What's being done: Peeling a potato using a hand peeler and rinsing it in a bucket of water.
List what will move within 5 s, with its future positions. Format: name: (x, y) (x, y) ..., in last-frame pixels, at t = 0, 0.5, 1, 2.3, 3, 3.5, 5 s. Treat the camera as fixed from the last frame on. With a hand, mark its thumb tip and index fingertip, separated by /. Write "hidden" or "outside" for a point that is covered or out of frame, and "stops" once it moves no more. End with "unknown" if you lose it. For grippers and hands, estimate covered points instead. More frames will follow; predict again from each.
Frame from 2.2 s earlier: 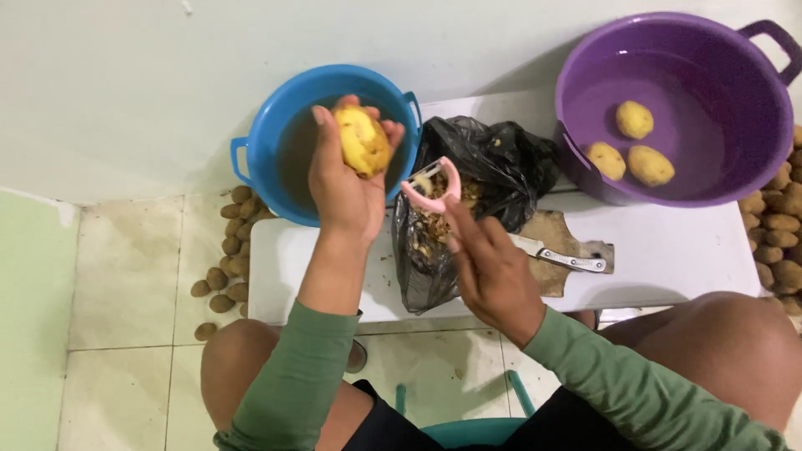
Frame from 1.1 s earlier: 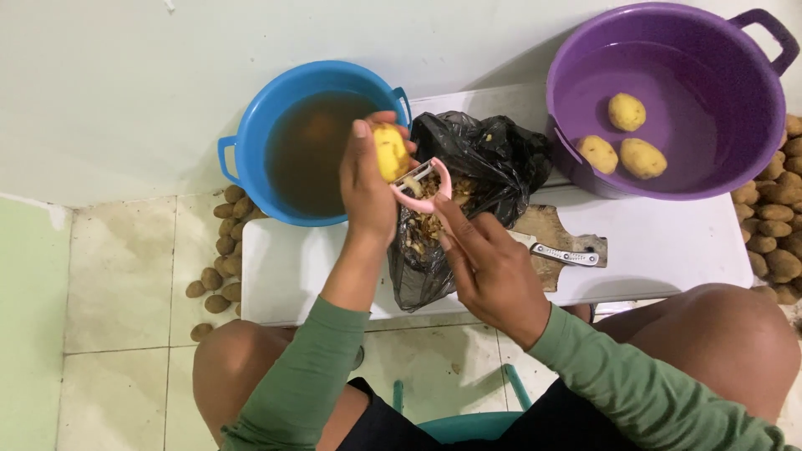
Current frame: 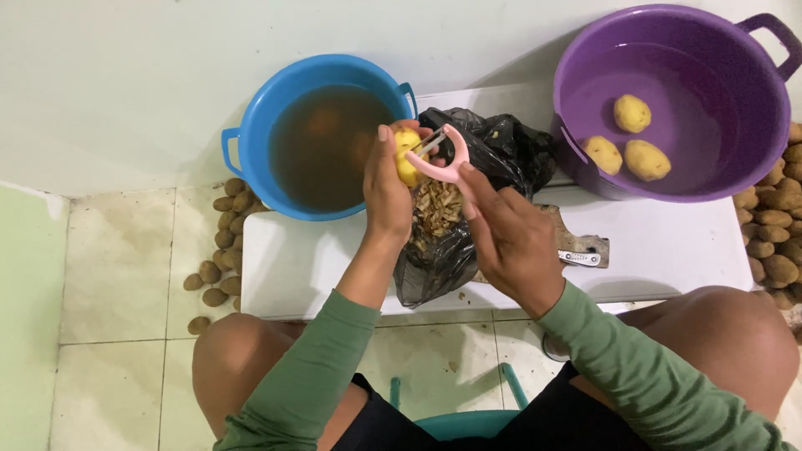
partly peeled yellow potato: (407, 154) (419, 160) (417, 157) (404, 151) (347, 131) (385, 148) (434, 179)
pink hand peeler: (447, 169) (445, 177) (443, 181) (436, 188) (430, 200) (484, 156) (451, 171)
left hand: (377, 131)/(419, 124) (382, 140)/(424, 130) (382, 134)/(425, 126) (369, 119)/(410, 119) (293, 98)/(351, 91) (354, 111)/(393, 120) (413, 149)/(449, 151)
right hand: (475, 206)/(462, 171) (463, 219)/(453, 177) (461, 226)/(453, 183) (455, 234)/(447, 193) (457, 246)/(447, 210) (499, 193)/(502, 142) (472, 214)/(464, 169)

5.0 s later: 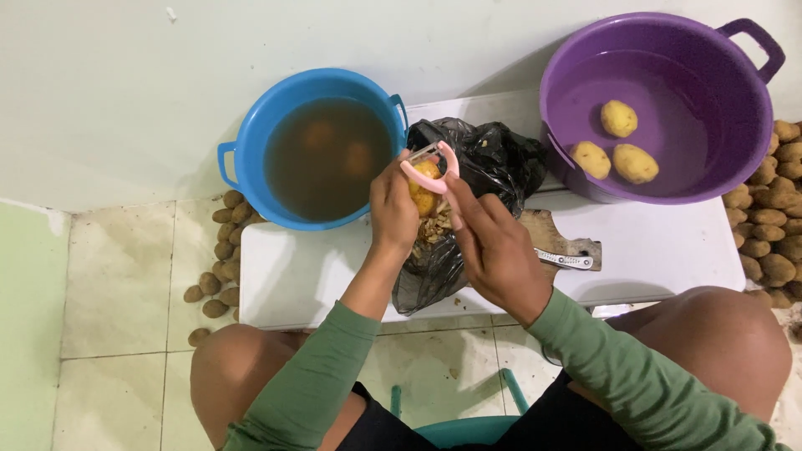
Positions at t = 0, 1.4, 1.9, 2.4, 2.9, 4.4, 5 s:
partly peeled yellow potato: (424, 187) (404, 171) (401, 172) (398, 173) (407, 173) (389, 173) (380, 168)
pink hand peeler: (439, 179) (429, 196) (426, 198) (424, 202) (432, 195) (420, 210) (417, 213)
left hand: (402, 159)/(438, 159) (372, 139)/(414, 147) (362, 144)/(407, 147) (357, 142)/(399, 146) (384, 139)/(420, 157) (359, 136)/(401, 154) (343, 135)/(394, 149)
right hand: (461, 220)/(451, 177) (450, 239)/(440, 195) (446, 242)/(436, 198) (445, 245)/(434, 202) (453, 239)/(443, 196) (442, 255)/(433, 209) (439, 257)/(428, 213)

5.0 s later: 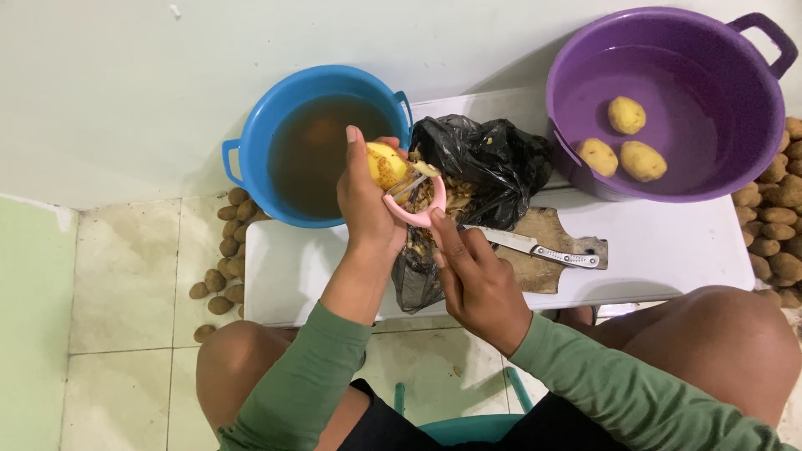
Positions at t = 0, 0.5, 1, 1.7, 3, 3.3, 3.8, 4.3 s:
partly peeled yellow potato: (385, 167) (377, 166) (368, 155) (367, 193) (345, 201) (329, 196) (405, 222) (422, 200)
pink hand peeler: (422, 212) (420, 215) (438, 212) (471, 198) (362, 160) (343, 155) (429, 192) (470, 171)
left hand: (348, 132)/(399, 147) (326, 135)/(380, 135) (321, 126)/(365, 122) (391, 166)/(392, 170) (358, 174)/(359, 183) (344, 167)/(346, 178) (423, 203)/(421, 211) (403, 179)/(430, 165)
right hand: (444, 256)/(433, 212) (442, 259)/(430, 216) (455, 244)/(445, 220) (478, 212)/(474, 191) (376, 211)/(376, 207) (396, 232)/(394, 227) (447, 236)/(441, 200) (471, 211)/(485, 175)

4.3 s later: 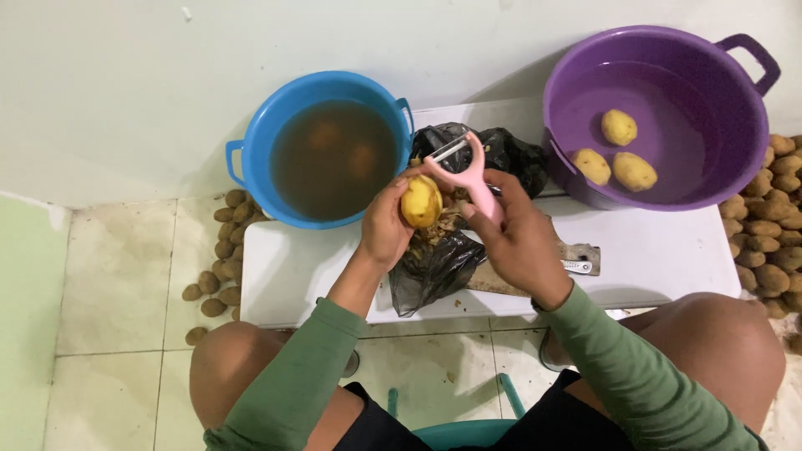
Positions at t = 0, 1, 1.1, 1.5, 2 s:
partly peeled yellow potato: (420, 202) (412, 191) (412, 191) (382, 174) (404, 179)
pink hand peeler: (467, 174) (433, 200) (433, 200) (424, 214) (433, 199)
left hand: (402, 180)/(428, 168) (388, 166)/(423, 171) (389, 165)/(425, 171) (353, 147)/(399, 151) (374, 151)/(414, 159)
right hand: (468, 212)/(482, 178) (451, 235)/(443, 194) (450, 234)/(444, 193) (441, 251)/(434, 208) (449, 233)/(445, 189)

